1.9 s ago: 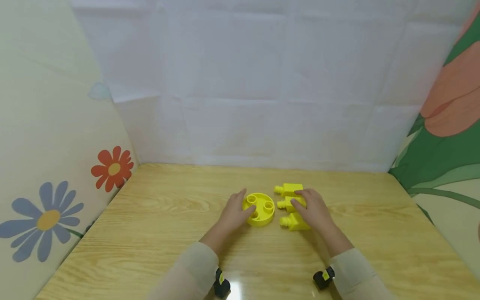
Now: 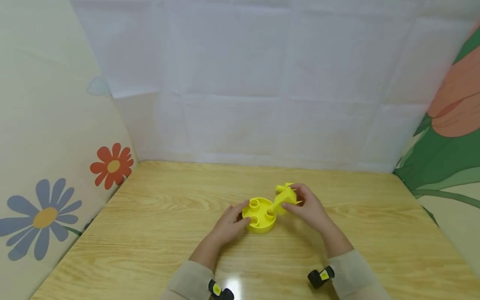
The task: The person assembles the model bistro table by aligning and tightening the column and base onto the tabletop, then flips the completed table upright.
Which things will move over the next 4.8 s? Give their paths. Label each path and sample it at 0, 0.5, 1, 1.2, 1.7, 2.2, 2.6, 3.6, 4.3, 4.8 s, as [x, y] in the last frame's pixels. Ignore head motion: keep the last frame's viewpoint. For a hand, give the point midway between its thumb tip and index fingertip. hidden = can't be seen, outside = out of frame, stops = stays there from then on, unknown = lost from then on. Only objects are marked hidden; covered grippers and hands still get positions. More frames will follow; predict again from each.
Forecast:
yellow square leg with threaded tip: [283, 201] [275, 201] [269, 204] [269, 203] [269, 203] [271, 202] [272, 202] [275, 203] [276, 206] [274, 208]
right hand: [270, 195] [256, 193] [250, 195] [249, 195] [250, 193] [252, 190] [257, 190] [262, 192] [268, 195] [261, 201]

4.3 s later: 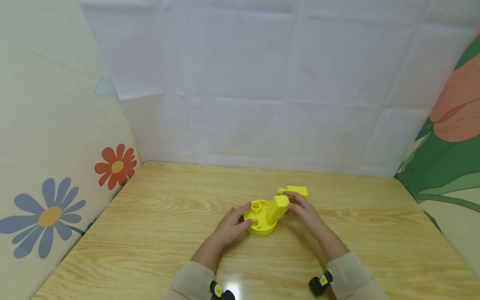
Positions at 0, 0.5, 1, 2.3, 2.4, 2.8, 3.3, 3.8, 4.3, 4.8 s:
right hand: [270, 197] [262, 203] [259, 205] [250, 199] [252, 199] [252, 196] [257, 195] [261, 196] [262, 200] [263, 200]

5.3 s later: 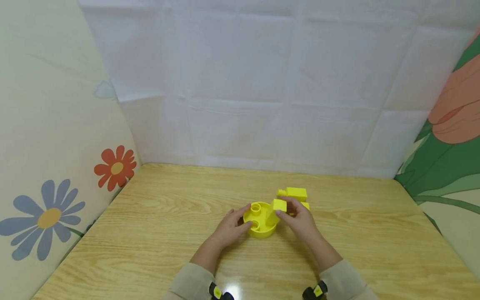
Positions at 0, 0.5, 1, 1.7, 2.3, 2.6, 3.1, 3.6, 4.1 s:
yellow square leg with threaded tip: [277, 212] [276, 212] [278, 209] [275, 210] [261, 215] [257, 213] [256, 214] [252, 209] [251, 208]
yellow square leg with threaded tip: [305, 206] [305, 206] [300, 208] [301, 208] [298, 207] [298, 208] [299, 199] [294, 203] [283, 206]
left hand: [237, 211] [237, 209] [260, 205] [265, 205] [247, 207] [244, 206] [244, 205] [235, 201] [233, 199]
right hand: [262, 203] [276, 197] [288, 200] [286, 204] [285, 207] [284, 208] [283, 201] [278, 199] [267, 200]

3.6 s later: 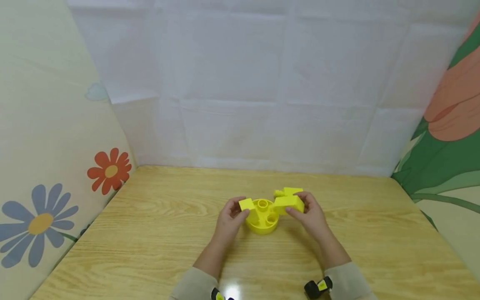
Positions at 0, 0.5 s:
yellow square leg with threaded tip: [287, 205] [278, 209]
right hand: [274, 199] [263, 201]

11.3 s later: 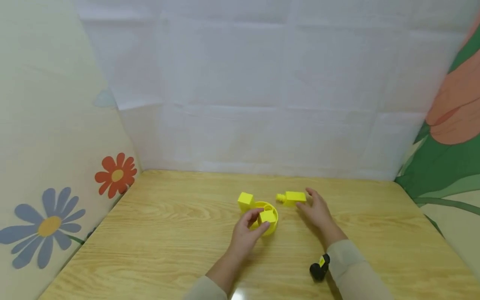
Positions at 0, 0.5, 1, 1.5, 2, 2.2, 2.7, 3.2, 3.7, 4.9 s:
yellow square leg with threaded tip: [246, 203] [247, 200] [248, 200] [254, 197] [260, 199] stops
yellow square leg with threaded tip: [267, 220] [254, 224] [252, 224] [253, 221] [252, 216] stops
yellow square leg with threaded tip: [293, 198] [292, 198] [291, 197] [289, 199] [282, 204] [276, 207] [272, 211] [270, 211] [270, 210] [278, 211]
left hand: [251, 214] [237, 216] [242, 217] [242, 214] [237, 210] stops
right hand: [286, 194] [283, 196] [281, 197] [276, 192] [263, 197] [258, 199] [253, 202] [253, 203] [253, 201] [265, 202]

